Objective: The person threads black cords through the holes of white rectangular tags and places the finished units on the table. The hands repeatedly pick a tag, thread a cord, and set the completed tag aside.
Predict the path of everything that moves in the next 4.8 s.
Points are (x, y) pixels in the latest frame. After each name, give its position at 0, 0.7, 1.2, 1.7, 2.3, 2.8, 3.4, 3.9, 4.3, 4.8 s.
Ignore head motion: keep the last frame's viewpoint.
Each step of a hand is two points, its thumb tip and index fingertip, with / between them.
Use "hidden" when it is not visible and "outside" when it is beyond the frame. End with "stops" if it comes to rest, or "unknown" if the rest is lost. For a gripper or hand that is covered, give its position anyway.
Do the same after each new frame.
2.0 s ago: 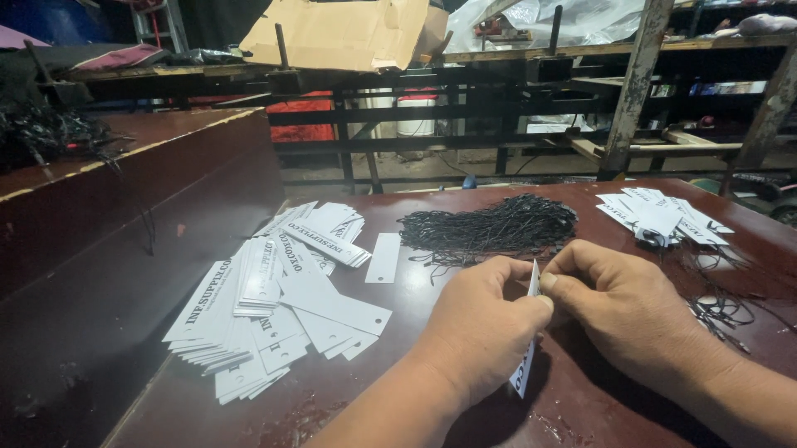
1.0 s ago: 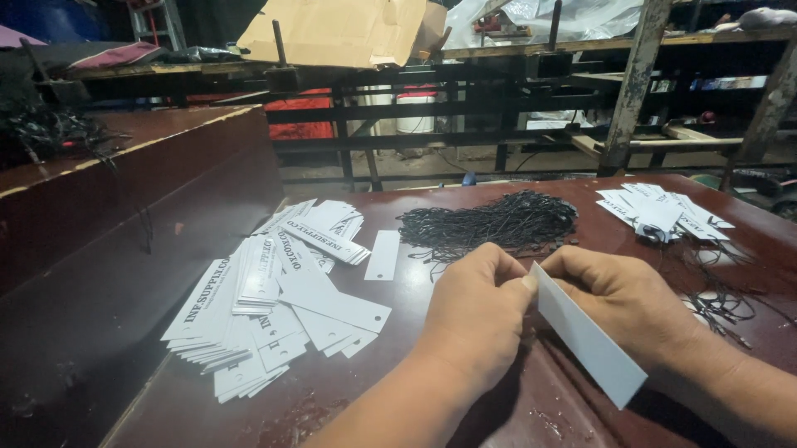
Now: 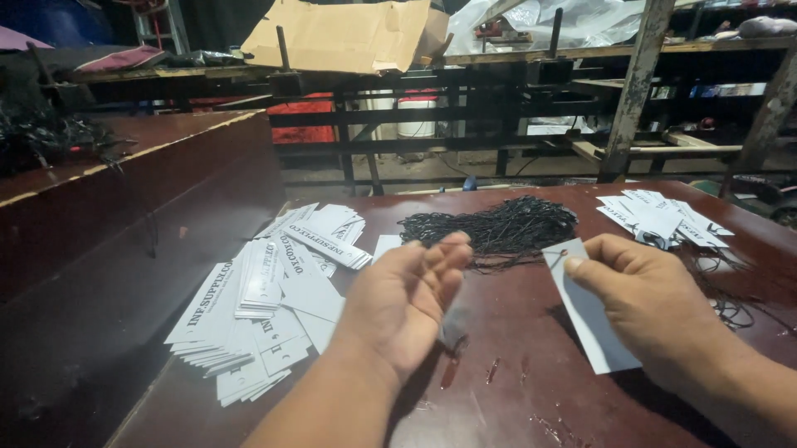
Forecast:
white rectangular tag: (588, 309) (536, 335) (506, 339) (495, 337) (484, 322) (515, 316) (528, 306) (529, 299) (575, 329) (565, 324)
black cord: (504, 263) (428, 318) (426, 322) (425, 319) (427, 311) (434, 301) (441, 280) (439, 282) (454, 275) (462, 283)
left hand: (425, 249)/(444, 245) (380, 246)/(378, 248) (385, 238)/(382, 249) (382, 236)/(384, 250) (377, 234)/(384, 247) (370, 230)/(386, 244) (361, 228)/(384, 247) (366, 229)/(386, 246) (360, 231)/(378, 244) (371, 231)/(387, 247)
right hand: (567, 263)/(558, 273) (581, 255)/(572, 258) (503, 393)/(519, 370) (491, 369)/(505, 347) (488, 391)/(477, 365) (520, 366)/(513, 357) (511, 360)/(526, 348) (511, 372)/(505, 357) (563, 367)/(551, 342) (582, 349)/(593, 354)

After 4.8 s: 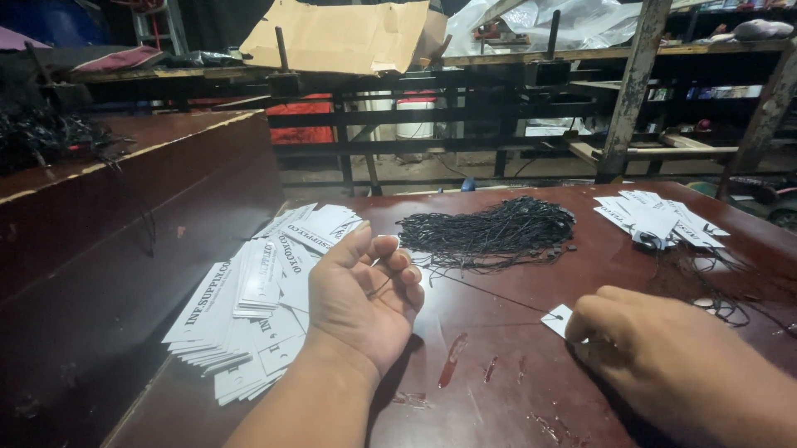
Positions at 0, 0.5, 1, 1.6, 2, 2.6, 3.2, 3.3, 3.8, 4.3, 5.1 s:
white rectangular tag: (563, 322) (556, 358) (619, 378) (610, 297) (620, 281) (615, 252) (604, 242) (598, 239) (599, 231) (594, 219) (594, 219)
black cord: (461, 281) (457, 295) (480, 302) (510, 316) (584, 327) (576, 305) (572, 295) hidden hidden hidden hidden
left hand: (370, 230)/(386, 245) (357, 230)/(370, 244) (407, 237)/(409, 253) (453, 289)/(450, 308) (562, 373)/(544, 369) (529, 326)/(522, 339) (550, 341)/(536, 349) (554, 344)/(538, 352) (547, 338)/(535, 351) (542, 334)/(532, 349) (452, 281)/(457, 289)
right hand: (579, 347)/(590, 352) (575, 389)/(564, 375) outside/(644, 409) (617, 338)/(626, 302) (627, 300)/(613, 260) (644, 286)/(628, 279) (611, 270)/(609, 270) (606, 265)/(604, 260) (604, 257)/(607, 237) (619, 252)/(623, 251) (560, 261)/(562, 252)

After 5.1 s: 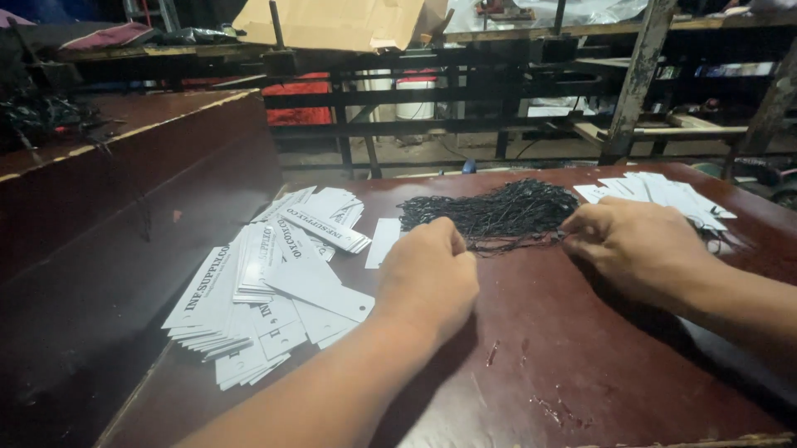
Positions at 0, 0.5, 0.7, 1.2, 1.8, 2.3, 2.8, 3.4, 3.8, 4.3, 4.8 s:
black cord: (517, 245) (517, 248) (517, 248) (526, 250) (545, 246) (542, 251) (536, 255) (528, 288) (510, 274) (491, 277) (493, 276)
left hand: (453, 263)/(458, 271) (454, 261)/(457, 274) (455, 261)/(456, 275) (485, 261)/(484, 228) (444, 225)/(456, 230) (473, 254)/(478, 266) (447, 234)/(453, 258) (451, 248)/(451, 255) (483, 270)/(486, 268) (485, 269)/(491, 253) (490, 271)/(498, 261)
right hand: (563, 242)/(565, 232) (561, 238)/(569, 245) (563, 239)/(574, 244) (561, 244)/(557, 236) (637, 237)/(647, 239) (639, 240)/(648, 239) (641, 254)/(635, 256) (634, 250)/(627, 252) (523, 301)/(516, 270) (498, 285)/(496, 281) (492, 289)/(507, 293)

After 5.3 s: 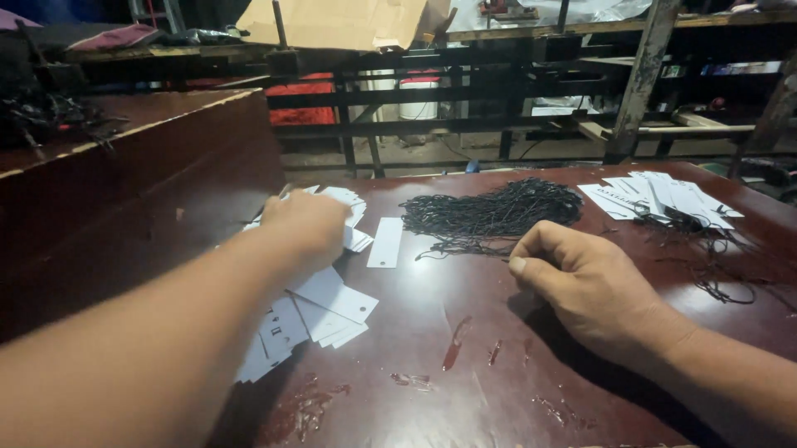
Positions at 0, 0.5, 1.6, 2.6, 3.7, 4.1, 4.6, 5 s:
black cord: (508, 259) (504, 259) (503, 263) (520, 240) (522, 246) (510, 262) hidden hidden
white rectangular tag: (351, 236) (348, 237) (322, 222) (471, 279) (503, 270) (496, 313) (527, 341) (531, 338)
left hand: (318, 250)/(340, 236) (334, 236)/(326, 237) (328, 214)/(324, 209) (455, 255)/(464, 244) (499, 306)/(533, 255) (500, 253)/(520, 267) (497, 276)/(502, 278) (507, 274)/(511, 274)
right hand: (513, 261)/(518, 280) (513, 262)/(517, 280) (510, 264)/(514, 280) (535, 243)/(533, 256) (524, 259)/(525, 278) (512, 261)/(520, 282) (506, 269)/(517, 290) (511, 272)/(518, 286)

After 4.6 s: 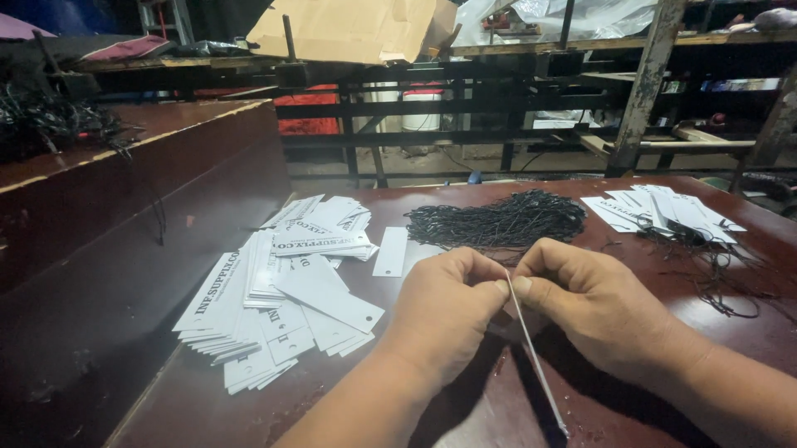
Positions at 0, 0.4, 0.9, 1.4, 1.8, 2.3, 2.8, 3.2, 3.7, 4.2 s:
black cord: hidden hidden hidden hidden (520, 292) (561, 316) (581, 311) (584, 333) stops
white rectangular tag: (534, 352) (538, 349) (579, 331) (553, 337) (646, 332) (633, 293) (653, 272) (640, 282) (667, 303) (634, 277)
left hand: (505, 287)/(510, 290) (515, 285)/(519, 286) (511, 282)/(503, 293) (489, 286)/(493, 295) (459, 267)/(463, 271) (496, 307)/(492, 313) (502, 322)/(505, 330) stops
right hand: (513, 281)/(524, 302) (518, 284)/(525, 298) (513, 279)/(514, 295) (539, 294)/(513, 293) (616, 296)/(571, 301) (630, 306)/(623, 295) (658, 296)/(658, 303) (621, 279)/(611, 245) (682, 235)/(714, 281) (643, 307)/(625, 291)

